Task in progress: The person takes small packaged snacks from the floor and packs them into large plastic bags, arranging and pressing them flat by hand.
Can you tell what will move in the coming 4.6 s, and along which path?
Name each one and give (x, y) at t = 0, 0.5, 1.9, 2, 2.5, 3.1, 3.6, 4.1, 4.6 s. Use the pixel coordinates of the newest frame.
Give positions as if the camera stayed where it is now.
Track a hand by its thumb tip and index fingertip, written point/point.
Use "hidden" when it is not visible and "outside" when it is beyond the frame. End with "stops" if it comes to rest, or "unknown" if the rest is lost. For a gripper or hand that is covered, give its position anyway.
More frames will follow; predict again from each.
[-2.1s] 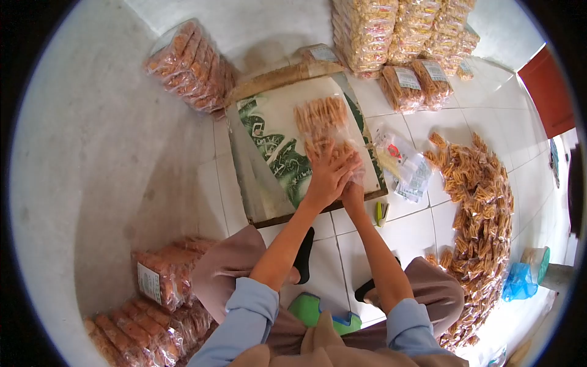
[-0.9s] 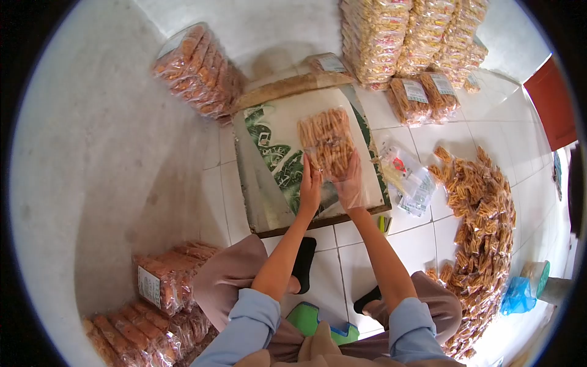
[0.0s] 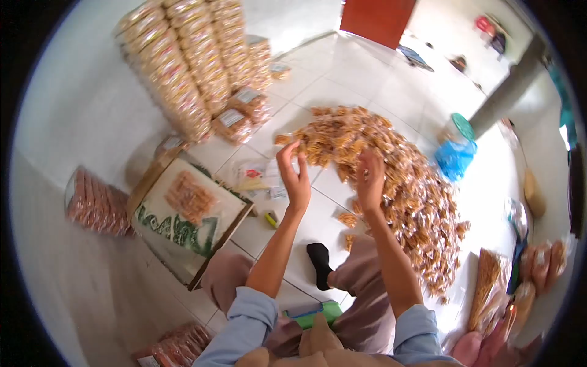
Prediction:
small packet of orange snack sticks: hidden hidden (283, 147) (247, 158) (242, 208) (225, 225) (229, 214) hidden hidden
left hand: (303, 154)/(297, 144) (362, 177)/(362, 173) (286, 167)/(287, 165) (252, 184)/(252, 182) (220, 228)/(211, 205) (220, 201)/(221, 194) (223, 206)/(221, 190) (219, 198)/(219, 186) (222, 202)/(206, 182)
right hand: (363, 164)/(363, 150) (383, 188)/(383, 182) (303, 141)/(294, 136) (258, 160)/(257, 150) (245, 213)/(246, 203) (230, 230)/(227, 217) (226, 210)/(227, 203) (223, 210)/(223, 199) (220, 207)/(218, 196)

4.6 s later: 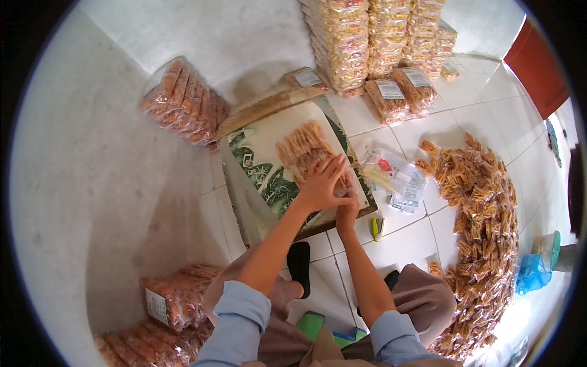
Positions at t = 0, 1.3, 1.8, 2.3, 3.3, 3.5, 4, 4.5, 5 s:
large clear plastic bag of snack packets: (312, 160) (315, 167) (317, 172) stops
left hand: (353, 197)/(346, 160) (344, 164)/(341, 159) (340, 163)/(337, 157) (348, 175)/(344, 169) (330, 163)/(323, 145) (331, 165)/(324, 146) stops
right hand: (341, 193)/(346, 178) (348, 187)/(351, 169) (348, 184)/(354, 173) (350, 185)/(350, 171) (354, 201)/(357, 185) (352, 192)/(356, 175) (350, 191)/(354, 187) (344, 188)/(345, 184) (343, 187)/(345, 185)

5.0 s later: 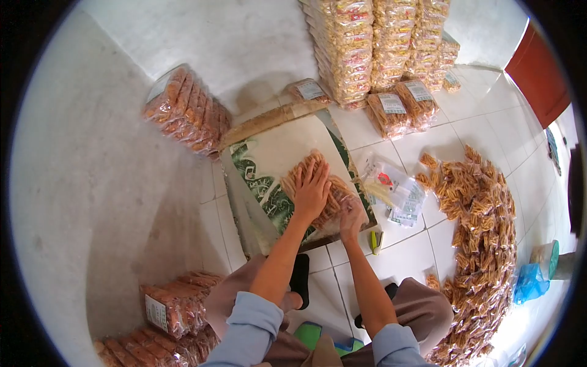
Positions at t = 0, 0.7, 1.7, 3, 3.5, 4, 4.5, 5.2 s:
large clear plastic bag of snack packets: (319, 190) (319, 190) (322, 193) (319, 193) (319, 194) (319, 194) (316, 196) (305, 194)
left hand: (329, 181)/(328, 164) (329, 182)/(327, 166) (330, 180)/(326, 164) (318, 185)/(319, 170) (289, 180)/(285, 167) (291, 183)/(285, 170) (311, 236)/(303, 228) (302, 239)/(295, 225)
right hand: (344, 202)/(345, 200) (339, 202)/(343, 196) (360, 216)/(361, 202) (344, 226)/(346, 215) (336, 234)/(340, 224) (322, 229)/(325, 221) (313, 237)/(310, 229) (309, 226)/(307, 223)

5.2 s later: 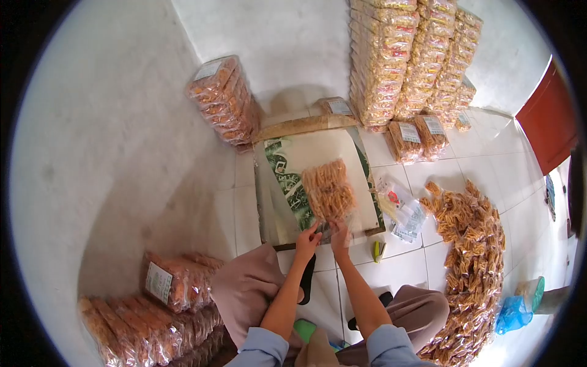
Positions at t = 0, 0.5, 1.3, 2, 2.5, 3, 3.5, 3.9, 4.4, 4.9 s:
left hand: (320, 233)/(315, 220) (318, 216)/(306, 201) (335, 186)/(338, 175) (335, 186)/(338, 175) (339, 191)/(338, 175) (347, 209)/(337, 175) unknown
right hand: (329, 222)/(327, 218) (344, 232)/(348, 222) (345, 215)/(349, 210) (344, 230)/(350, 214) (343, 216)/(348, 211) (349, 215)/(351, 211) (347, 214)/(349, 213) (348, 213)/(351, 211) (350, 220)/(356, 211) (347, 229)/(355, 216)

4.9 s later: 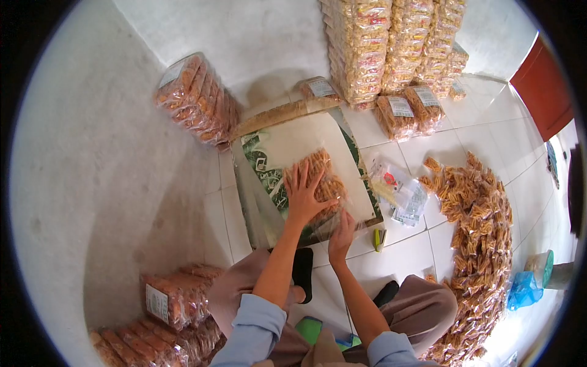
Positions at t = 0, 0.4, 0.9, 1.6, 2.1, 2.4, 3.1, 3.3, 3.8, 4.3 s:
left hand: (337, 203)/(324, 169) (330, 191)/(325, 168) (292, 188)/(279, 177) (299, 224)/(290, 217) (300, 221)/(295, 213) (289, 214)/(279, 209) (315, 209)/(287, 193) (314, 210)/(291, 194) (316, 195)/(300, 173) (319, 187)/(309, 167)
right hand: (340, 225)/(348, 209) (339, 223)/(342, 213) (330, 222)/(330, 215) (308, 226)/(304, 219) (305, 220)/(299, 213) (347, 256)/(341, 252) (329, 200)/(333, 207) (330, 206)/(334, 211) (330, 191)/(339, 172) (338, 188)/(350, 165)

